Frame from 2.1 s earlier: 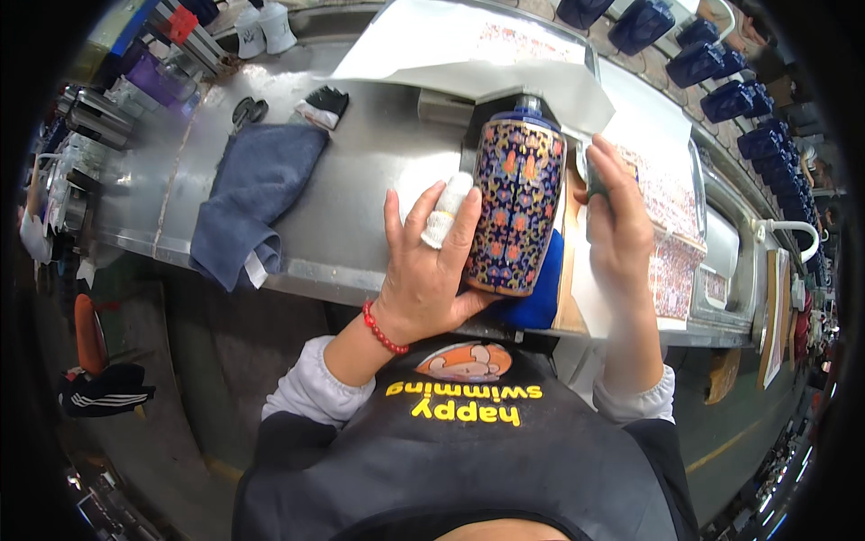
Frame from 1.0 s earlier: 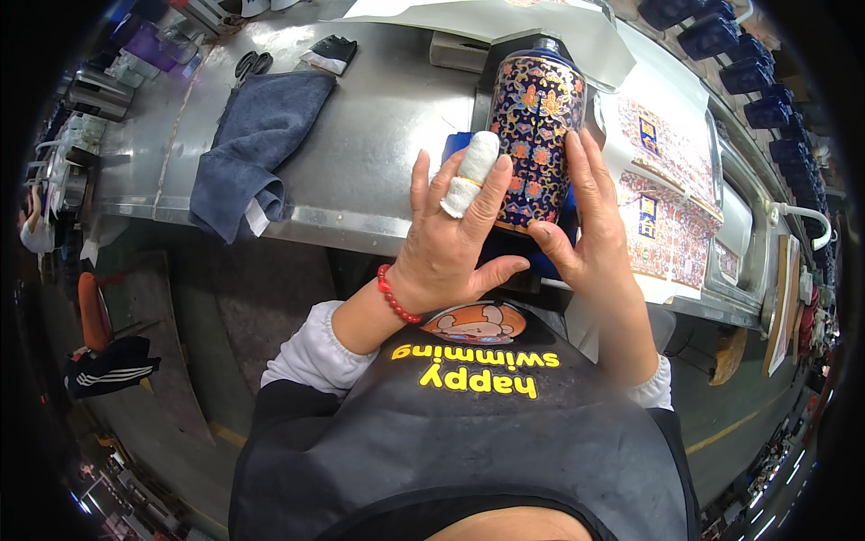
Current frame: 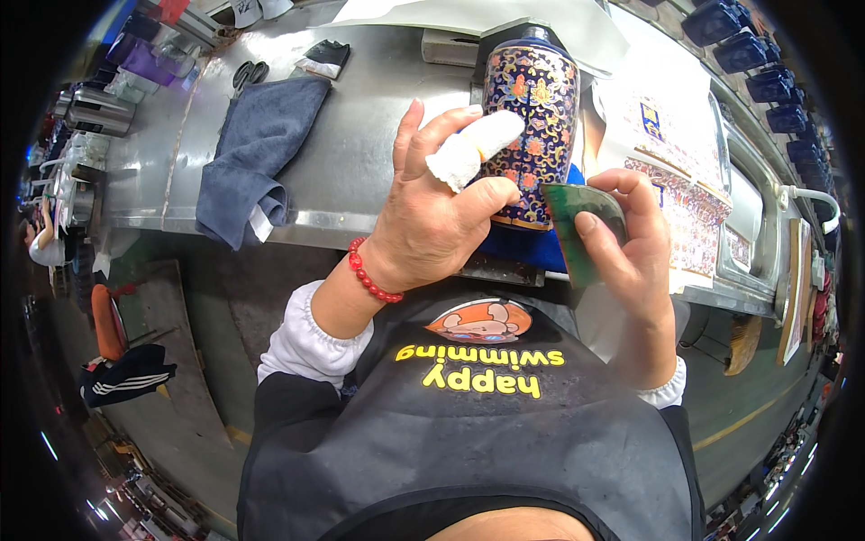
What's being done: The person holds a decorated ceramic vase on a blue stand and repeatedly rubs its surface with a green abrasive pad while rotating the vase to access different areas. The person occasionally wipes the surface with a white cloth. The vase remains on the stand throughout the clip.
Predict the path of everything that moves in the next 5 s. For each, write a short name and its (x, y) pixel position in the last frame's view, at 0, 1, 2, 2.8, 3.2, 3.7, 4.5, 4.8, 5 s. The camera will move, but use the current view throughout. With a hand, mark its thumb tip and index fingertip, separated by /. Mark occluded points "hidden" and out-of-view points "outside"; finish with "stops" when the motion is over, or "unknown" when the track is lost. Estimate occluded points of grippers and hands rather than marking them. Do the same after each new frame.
left hand: (493, 198)/(512, 192) (486, 214)/(515, 196) (511, 266)/(494, 186) (509, 263)/(498, 192) (501, 256)/(506, 205) (503, 257)/(506, 200) (502, 256)/(511, 203) (494, 249)/(522, 219) (489, 249)/(520, 221)
right hand: (581, 219)/(589, 180) (580, 216)/(581, 180) (556, 249)/(526, 215) (554, 247)/(522, 214) (552, 249)/(520, 216) (558, 245)/(524, 210) (558, 245)/(523, 209) (564, 237)/(538, 198) (582, 235)/(595, 199)

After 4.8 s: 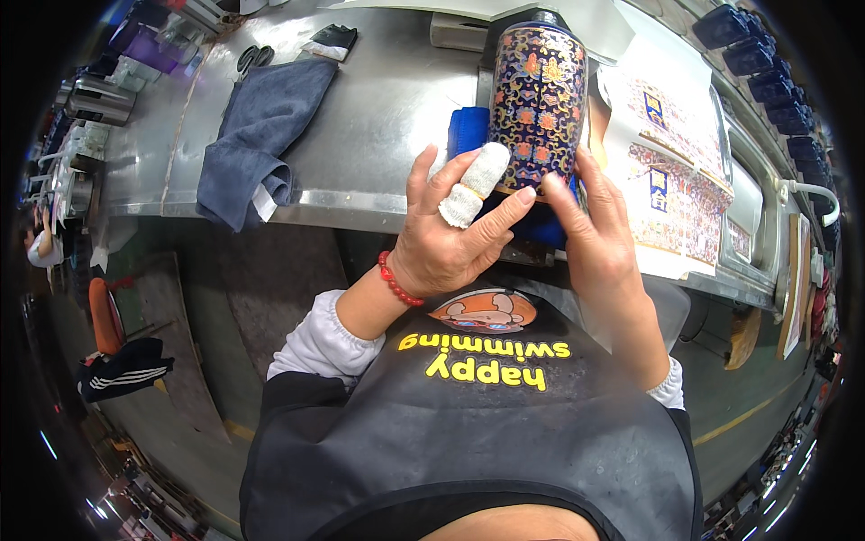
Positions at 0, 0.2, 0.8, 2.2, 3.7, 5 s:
green scraper pad: hidden (605, 212) (603, 223) (579, 205) (605, 177) hidden
left hand: (503, 227)/(533, 196) (498, 228)/(530, 198) (504, 220)/(538, 208) (504, 231)/(517, 186) (553, 263)/(549, 172) (545, 106)/(525, 37)
right hand: (573, 217)/(549, 176) (591, 214)/(604, 178) (601, 214)/(612, 200) (575, 206)/(578, 187) (594, 179)/(599, 163) (592, 103)/(559, 45)

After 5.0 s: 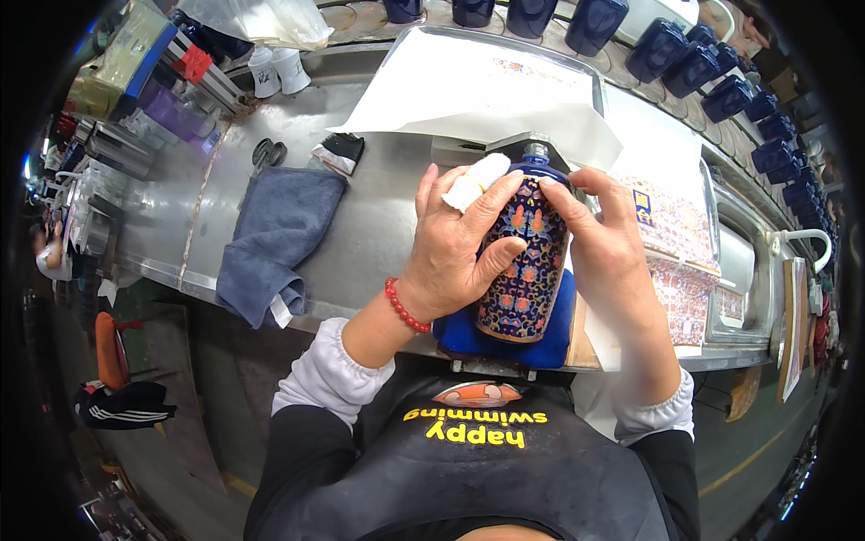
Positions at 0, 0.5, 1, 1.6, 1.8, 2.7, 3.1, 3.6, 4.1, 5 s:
right hand: (576, 232)/(546, 183) (579, 231)/(548, 180) (580, 233)/(548, 181) (580, 236)/(550, 181) (579, 236)/(548, 179) (577, 244)/(549, 190) (575, 245)/(539, 192) (579, 249)/(545, 193) (579, 259)/(544, 204) (582, 242)/(553, 189)

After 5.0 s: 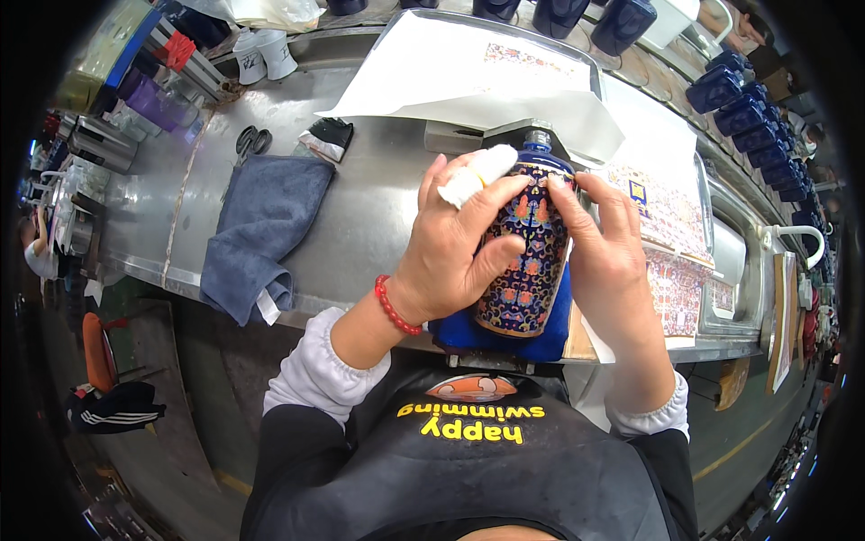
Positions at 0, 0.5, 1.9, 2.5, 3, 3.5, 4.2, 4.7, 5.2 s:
green scraper pad: hidden (605, 167) (592, 142) (586, 139) (595, 137) (600, 146) (585, 148) (589, 157) (593, 160)
left hand: (526, 250)/(519, 177) (513, 184)/(512, 160) (518, 184)/(519, 160) (513, 191)/(516, 169) (518, 197)/(528, 173) (524, 201)/(534, 180) (511, 199)/(518, 177) (511, 206)/(527, 187) (505, 210)/(531, 192)
right hand: (582, 233)/(556, 179) (608, 160)/(598, 130) (586, 140)/(555, 115) (582, 137)/(551, 111) (588, 133)/(560, 108) (596, 140)/(570, 114) (585, 147)/(551, 120) (588, 157)/(558, 126) (592, 161)/(566, 131)

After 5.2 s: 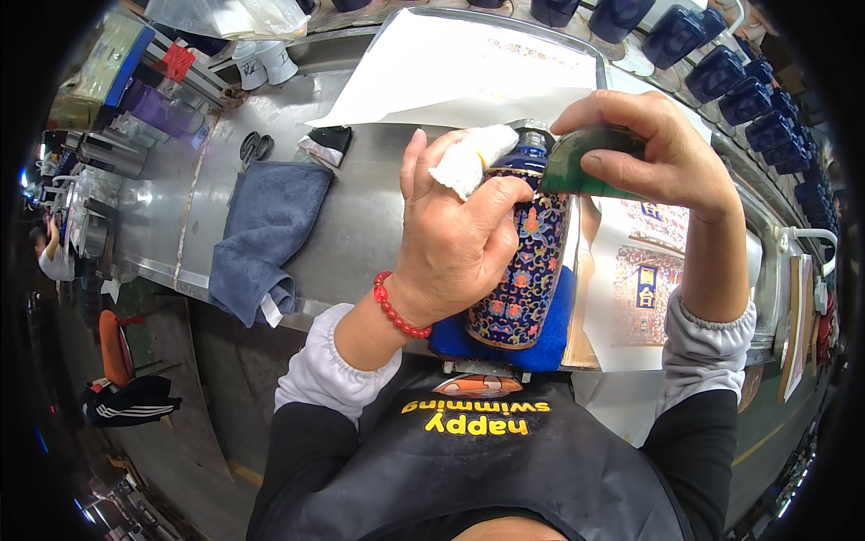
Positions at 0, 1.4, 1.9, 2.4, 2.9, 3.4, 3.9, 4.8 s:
left hand: (498, 216)/(524, 197) (503, 238)/(533, 203) (496, 231)/(532, 198) (498, 228)/(530, 195) (501, 231)/(530, 197) stops
right hand: (588, 164)/(559, 132) (589, 164)/(568, 133) (590, 160)/(569, 132) (592, 163)/(571, 136) (589, 165)/(569, 135) (589, 168)/(571, 137) stops

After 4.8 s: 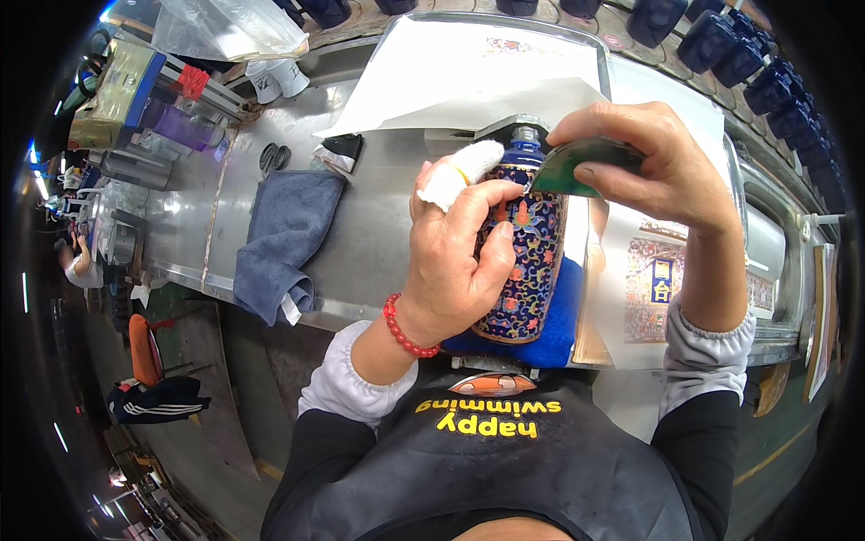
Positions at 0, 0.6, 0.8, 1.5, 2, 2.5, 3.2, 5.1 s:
green scraper pad: (581, 169) (581, 170) (580, 163) (589, 165) (606, 180) (619, 196) (634, 246) (644, 276)
right hand: (586, 169)/(561, 134) (581, 167)/(553, 135) (583, 162)/(554, 132) (590, 164)/(568, 133) (611, 180)/(594, 147) (622, 196)/(607, 160) (642, 247)/(636, 209) (646, 274)/(650, 238)

